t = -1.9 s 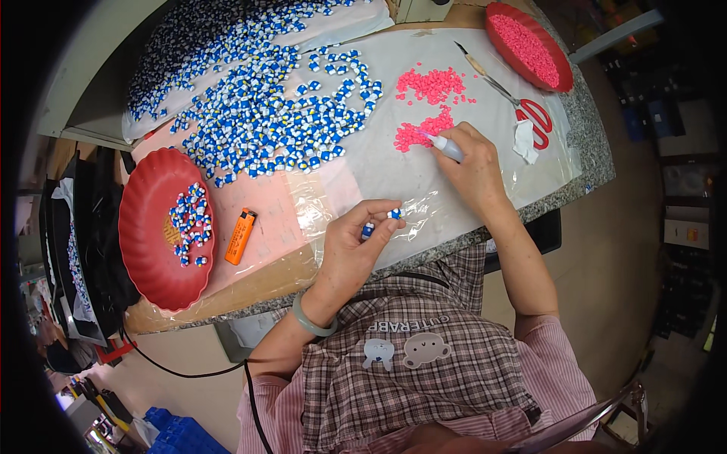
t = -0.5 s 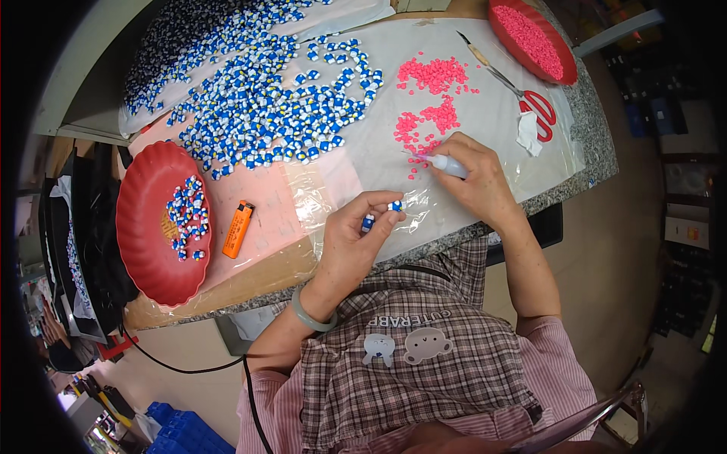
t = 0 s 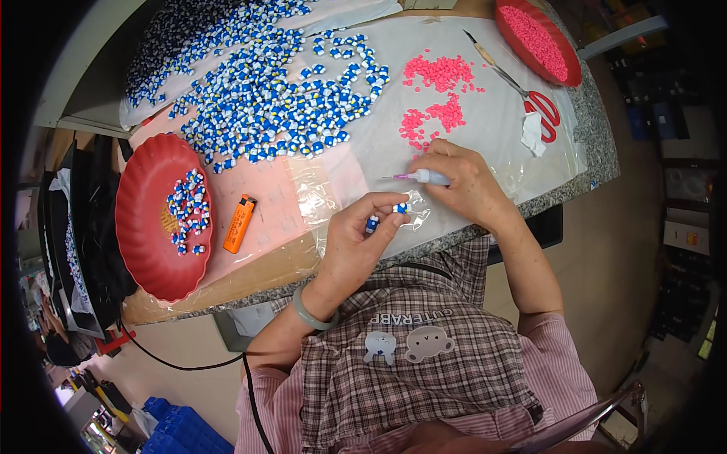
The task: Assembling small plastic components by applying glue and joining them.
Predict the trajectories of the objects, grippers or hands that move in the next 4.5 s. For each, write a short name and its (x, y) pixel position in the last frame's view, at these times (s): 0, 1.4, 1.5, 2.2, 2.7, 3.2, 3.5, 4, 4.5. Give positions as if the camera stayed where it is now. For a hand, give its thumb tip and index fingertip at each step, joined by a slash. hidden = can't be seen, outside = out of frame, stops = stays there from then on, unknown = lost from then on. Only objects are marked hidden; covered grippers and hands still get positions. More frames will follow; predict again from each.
small glue bottle with purple nozzle: (431, 177) (434, 207) (435, 206) (430, 202) (443, 198) (457, 191) (468, 195) (471, 200) (467, 204)
blue-and-white plastic piece: hidden hidden hidden hidden (346, 138) (373, 176) (395, 200) (400, 205) (400, 204)
left hand: (395, 218)/(401, 199) (396, 225)/(398, 207) (398, 226)/(399, 208) (393, 224)/(398, 209) (341, 146)/(342, 133) (363, 170)/(373, 166) (382, 198)/(396, 186) (396, 211)/(400, 194) (397, 211)/(400, 194)
right hand: (431, 183)/(419, 166) (411, 221)/(417, 206) (410, 221)/(418, 204) (403, 219)/(411, 193) (416, 211)/(422, 198) (449, 198)/(448, 179) (456, 197)/(457, 177) (464, 201)/(476, 161) (451, 212)/(471, 170)

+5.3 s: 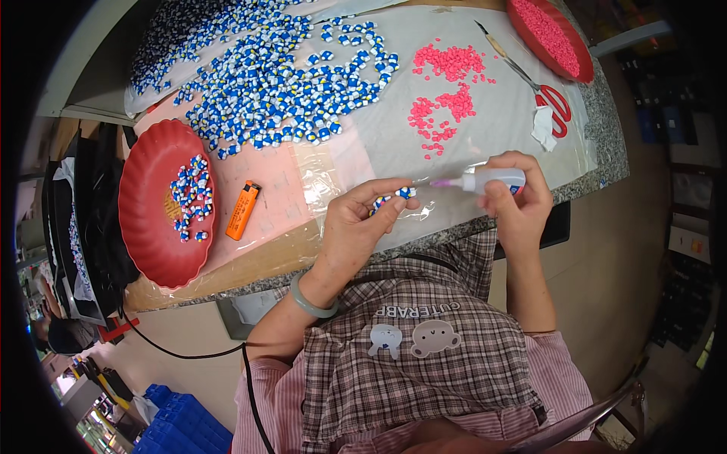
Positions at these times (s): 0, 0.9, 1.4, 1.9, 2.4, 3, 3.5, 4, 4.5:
small glue bottle with purple nozzle: (493, 180) (440, 157) (436, 161) (458, 156) (451, 190) (447, 188) (459, 179) (465, 181) (483, 173)
left hand: (403, 202)/(408, 182) (404, 208)/(410, 190) (404, 209)/(411, 191) (403, 207)/(410, 188) (406, 207)/(412, 189) (410, 210)/(414, 193) (339, 152)/(346, 150) (341, 132)/(330, 124) (346, 144)/(340, 132)
right hand: (485, 181)/(493, 157) (444, 164)/(431, 147) (434, 168)/(428, 154) (439, 169)/(441, 158) (422, 206)/(430, 189) (420, 203)/(426, 181) (431, 188)/(437, 179) (438, 187)/(444, 182) (457, 178)/(464, 167)

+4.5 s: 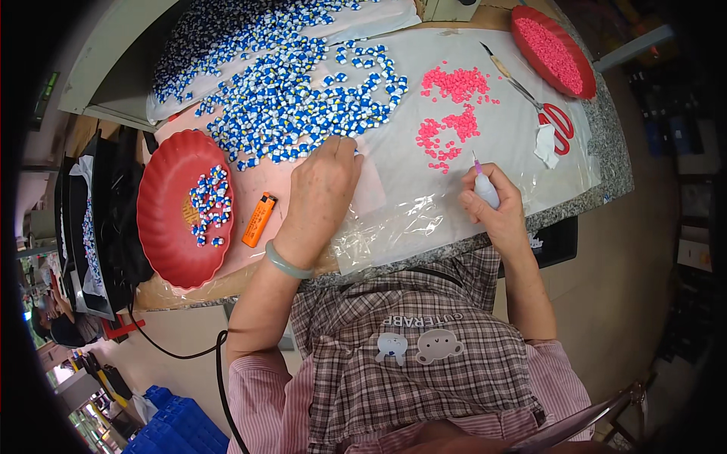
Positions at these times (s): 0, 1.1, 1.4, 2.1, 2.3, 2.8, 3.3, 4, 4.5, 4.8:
small glue bottle with purple nozzle: (486, 190) (481, 207) (477, 212) (472, 217) (483, 211) (477, 182) (457, 171) (461, 173) (459, 209) (460, 210)
bunch of blue-and-white plastic pieces: hidden (386, 221) (386, 222) (386, 223) (385, 221) (386, 222) (387, 222) (388, 223) (393, 226) (396, 235)
blue-and-white plastic piece: (356, 153) (415, 211) (415, 211) (415, 211) (414, 210) (414, 213) (413, 214) (415, 213) (419, 216) (421, 219)
left hand: (358, 161)/(352, 150) (413, 219)/(419, 199) (412, 219)/(418, 200) (413, 220)/(418, 199) (413, 218)/(418, 198) (413, 220)/(418, 201) (412, 222)/(420, 202) (412, 222)/(420, 202) (416, 223)/(424, 206) (419, 225)/(427, 207)
right hand: (461, 195)/(468, 184) (472, 208)/(485, 169) (462, 217)/(482, 174) (454, 226)/(476, 183) (465, 217)/(486, 182) (461, 180)/(471, 165) (447, 172)/(455, 161) (452, 178)/(456, 168) (432, 221)/(438, 211) (431, 222)/(440, 207)

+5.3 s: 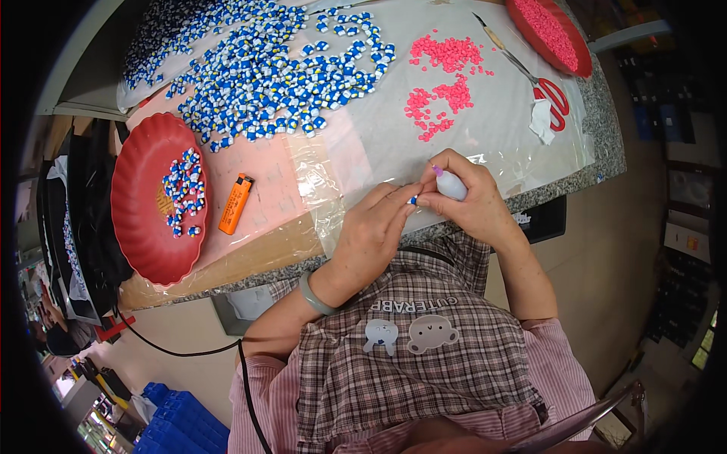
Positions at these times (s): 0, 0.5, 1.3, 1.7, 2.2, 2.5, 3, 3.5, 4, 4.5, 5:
small glue bottle with purple nozzle: (450, 184) (452, 174) (453, 171) (454, 172) (473, 164) (478, 167) (485, 172) (481, 184) (476, 187) (495, 155) (446, 144)
bunch of blue-and-white plastic pieces: (385, 210) (385, 206) hidden hidden (338, 169) (366, 178) (372, 188) (374, 190) stops
blue-and-white plastic piece: hidden hidden hidden (322, 137) (369, 172) (395, 177) (406, 180) stops
left hand: (410, 204)/(419, 185) (406, 202)/(416, 185) (309, 135)/(297, 128) (327, 141)/(317, 134) (362, 169)/(372, 159) (385, 177)/(395, 166) (401, 185)/(404, 172) unknown
right hand: (421, 200)/(430, 180) (419, 198)/(429, 170) (426, 183)/(429, 175) (425, 183)/(429, 176) (460, 173)/(456, 145) (472, 169)/(467, 149) (474, 174)/(486, 137) (467, 188)/(488, 147) (460, 193)/(483, 152) (478, 163)/(486, 140) (439, 146)/(440, 131)

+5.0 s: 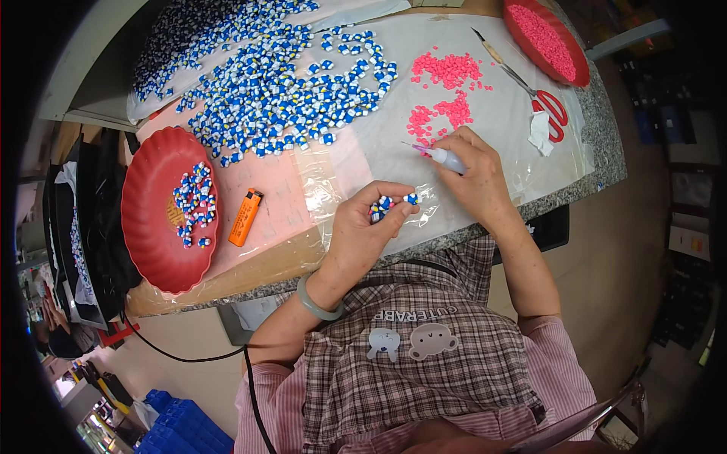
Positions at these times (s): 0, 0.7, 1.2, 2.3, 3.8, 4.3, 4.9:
small glue bottle with purple nozzle: (448, 160) (474, 165) (466, 191) (449, 202) (465, 184) (466, 187) (481, 182)
bunch of blue-and-white plastic pieces: (381, 208) (381, 208) (384, 209) (396, 219) hidden (343, 192) (372, 207)
blue-and-white plastic piece: hidden hidden hidden hidden (327, 139) (363, 171) (404, 196)
left hand: (410, 206)/(410, 193) (409, 206)/(412, 193) (409, 208)/(412, 194) (416, 216)/(416, 202) (333, 145)/(323, 137) (352, 163)/(367, 165) (401, 202)/(410, 185)
right hand: (440, 161)/(441, 147) (444, 175)/(447, 172) (437, 200)/(434, 194) (431, 210)/(434, 189) (439, 192)/(441, 184) (461, 185)/(455, 167) (469, 185)/(478, 158)

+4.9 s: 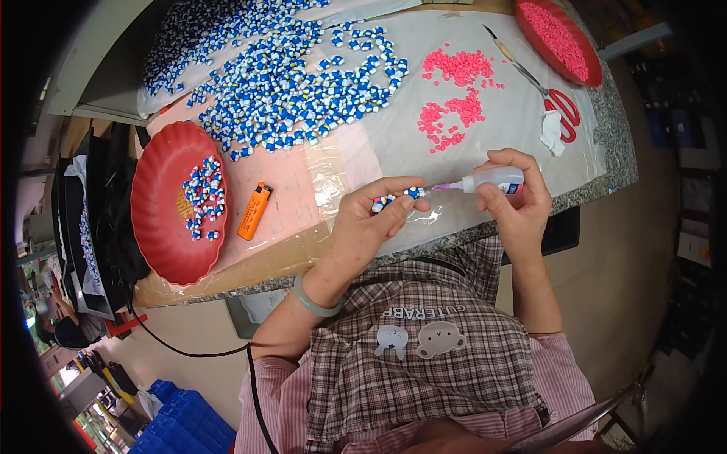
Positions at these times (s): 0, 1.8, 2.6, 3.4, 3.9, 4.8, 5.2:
small glue bottle with purple nozzle: (493, 180) (510, 161) (477, 141) (477, 138) (495, 140) (489, 143) (496, 162)
right hand: (481, 184)/(491, 156) (492, 168)/(502, 148) (473, 143)/(471, 126) (471, 137)/(473, 125) (484, 143)/(481, 128) (486, 149)/(484, 136) (475, 172)/(478, 165)

